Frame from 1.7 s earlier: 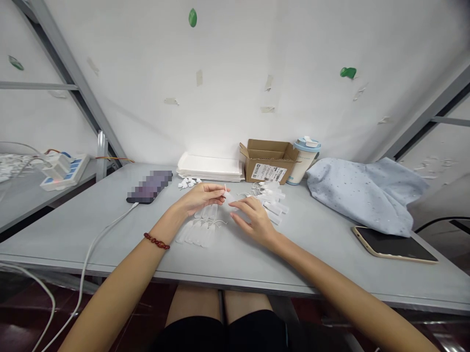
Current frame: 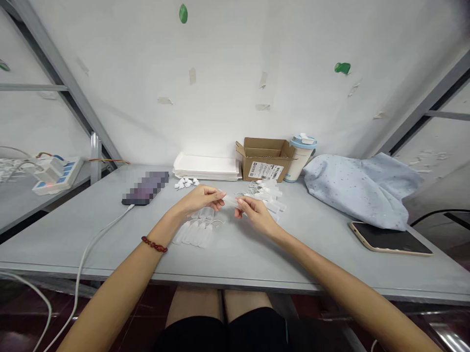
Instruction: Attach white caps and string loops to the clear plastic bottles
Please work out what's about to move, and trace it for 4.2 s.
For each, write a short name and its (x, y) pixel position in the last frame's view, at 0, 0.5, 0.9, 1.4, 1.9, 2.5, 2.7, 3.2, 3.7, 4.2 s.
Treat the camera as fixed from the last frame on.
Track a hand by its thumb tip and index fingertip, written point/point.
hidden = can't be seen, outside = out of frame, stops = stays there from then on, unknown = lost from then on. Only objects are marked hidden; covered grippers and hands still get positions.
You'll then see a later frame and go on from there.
right hand: (238, 200)/(233, 208) (242, 195)/(244, 212) (238, 200)/(237, 198) (239, 199)/(246, 219) (238, 201)/(235, 201) (239, 200)/(241, 209) (240, 197)/(248, 211) (238, 202)/(235, 201) (238, 202)/(242, 212) (239, 198)/(244, 213)

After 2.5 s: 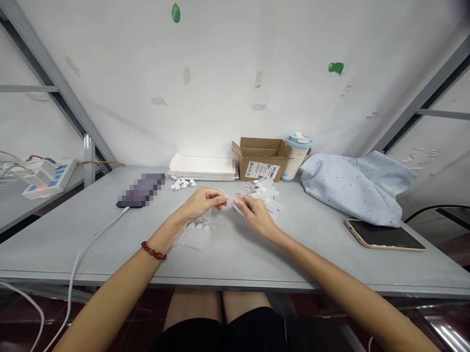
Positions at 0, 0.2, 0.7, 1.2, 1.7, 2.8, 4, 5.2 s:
clear plastic bottle: (231, 200) (232, 201) (233, 199) (232, 202) (232, 203) (240, 209) (248, 201) hidden
clear plastic bottle: hidden hidden hidden hidden hidden (207, 210) (210, 211) (229, 196)
small white cap: (226, 198) (226, 199) (226, 197) (226, 200) (226, 200) (234, 205) (241, 197) hidden
left hand: (230, 199)/(227, 205) (230, 200)/(229, 203) (229, 195)/(225, 208) (229, 199)/(223, 209) (228, 200)/(226, 209) (195, 187)/(199, 186) (199, 187)/(203, 190) (211, 191)/(214, 188)
right hand: (236, 200)/(238, 210) (236, 198)/(245, 211) (234, 202)/(232, 202) (234, 202)/(239, 213) (235, 199)/(241, 213) (245, 200)/(247, 197) (214, 216)/(207, 213) (232, 207)/(227, 206)

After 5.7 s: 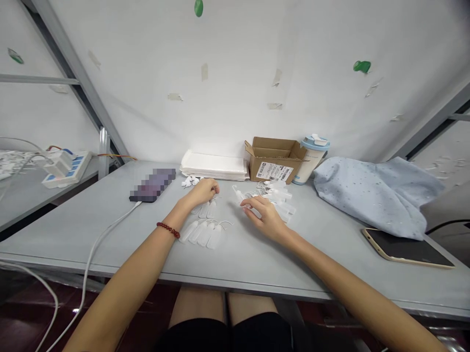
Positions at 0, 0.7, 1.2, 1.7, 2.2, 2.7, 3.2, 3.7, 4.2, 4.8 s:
clear plastic bottle: (240, 197) (240, 200) (241, 203) (241, 203) (242, 202) (241, 203) (237, 216) (237, 212) (237, 206) (246, 200)
small white cap: (225, 185) (233, 192) (234, 195) (235, 197) (236, 198) (236, 195) (236, 197) (234, 196) (233, 196) hidden
left hand: (212, 191)/(219, 194) (233, 191)/(236, 191) (235, 192)/(238, 195) (236, 195)/(237, 198) (236, 201)/(237, 196) (238, 196)/(238, 195) (239, 198)/(239, 197) (238, 196)/(236, 196) (235, 194)/(234, 198) (227, 188)/(226, 193)
right hand: (246, 209)/(240, 208) (249, 209)/(246, 209) (248, 209)/(247, 210) (250, 207)/(249, 208) (252, 202)/(250, 205) (248, 203)/(247, 200) (244, 212)/(242, 208) (236, 225)/(233, 224) (239, 219)/(235, 215) (247, 211)/(242, 210)

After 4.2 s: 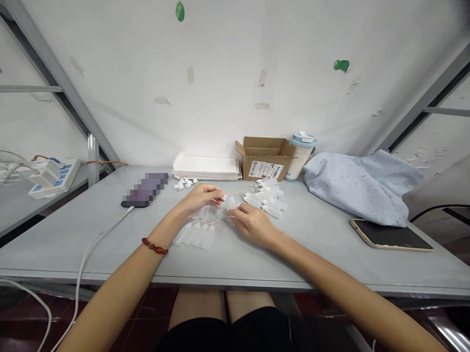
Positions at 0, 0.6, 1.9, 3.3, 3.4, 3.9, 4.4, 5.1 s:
clear plastic bottle: (231, 205) (239, 199) (234, 205) stops
left hand: (226, 194)/(226, 198) (219, 189)/(219, 193) (228, 196)/(227, 199) (235, 200)/(235, 200) (235, 200)/(235, 200) (231, 197)/(229, 201) (233, 199)/(230, 206) (222, 201)/(230, 193)
right hand: (232, 218)/(228, 215) (239, 210)/(235, 209) (238, 213)/(236, 205) (237, 213)/(234, 197) (237, 213)/(234, 197) (237, 211)/(234, 202) stops

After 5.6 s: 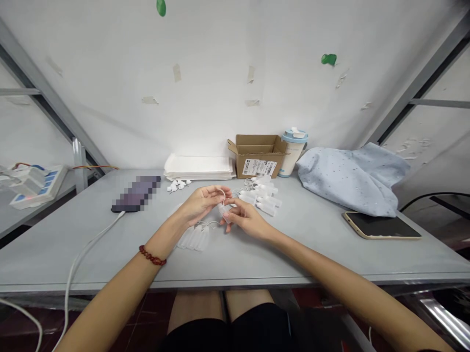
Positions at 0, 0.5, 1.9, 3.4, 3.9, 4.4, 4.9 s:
left hand: (227, 198)/(230, 191) (225, 198)/(231, 199) (226, 201)/(221, 208) (226, 201)/(225, 200) (229, 198)/(223, 207) (228, 202)/(229, 203) (228, 199)/(223, 211)
right hand: (224, 215)/(222, 207) (225, 211)/(225, 205) (227, 215)/(227, 206) (229, 208)/(226, 206) (228, 207)/(228, 204) (233, 199)/(233, 201) (234, 201)/(233, 199)

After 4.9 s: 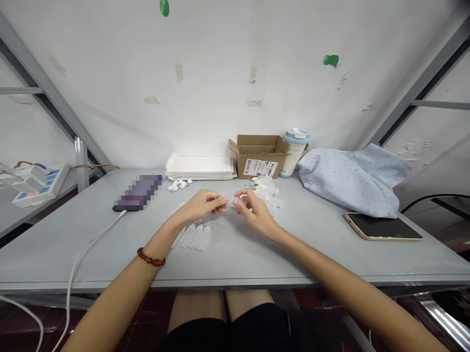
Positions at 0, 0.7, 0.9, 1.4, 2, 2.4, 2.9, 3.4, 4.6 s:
clear plastic bottle: (232, 203) (233, 202) (232, 203) (233, 201) (232, 203) (234, 204) (232, 201) (232, 203) (241, 207)
left hand: (229, 199)/(224, 211) (229, 201)/(223, 211) (230, 203)/(225, 209) (230, 198)/(225, 210) (230, 199)/(224, 212) (232, 203)/(228, 213) (228, 193)/(224, 209) (231, 199)/(223, 212) (170, 190)/(170, 184)
right hand: (235, 201)/(235, 199) (234, 203)/(231, 204) (235, 201)/(239, 211) (234, 200)/(235, 207) (234, 202)/(239, 212) (236, 198)/(238, 211) (232, 203)/(242, 213) (235, 201)/(244, 214) (250, 192)/(247, 184)

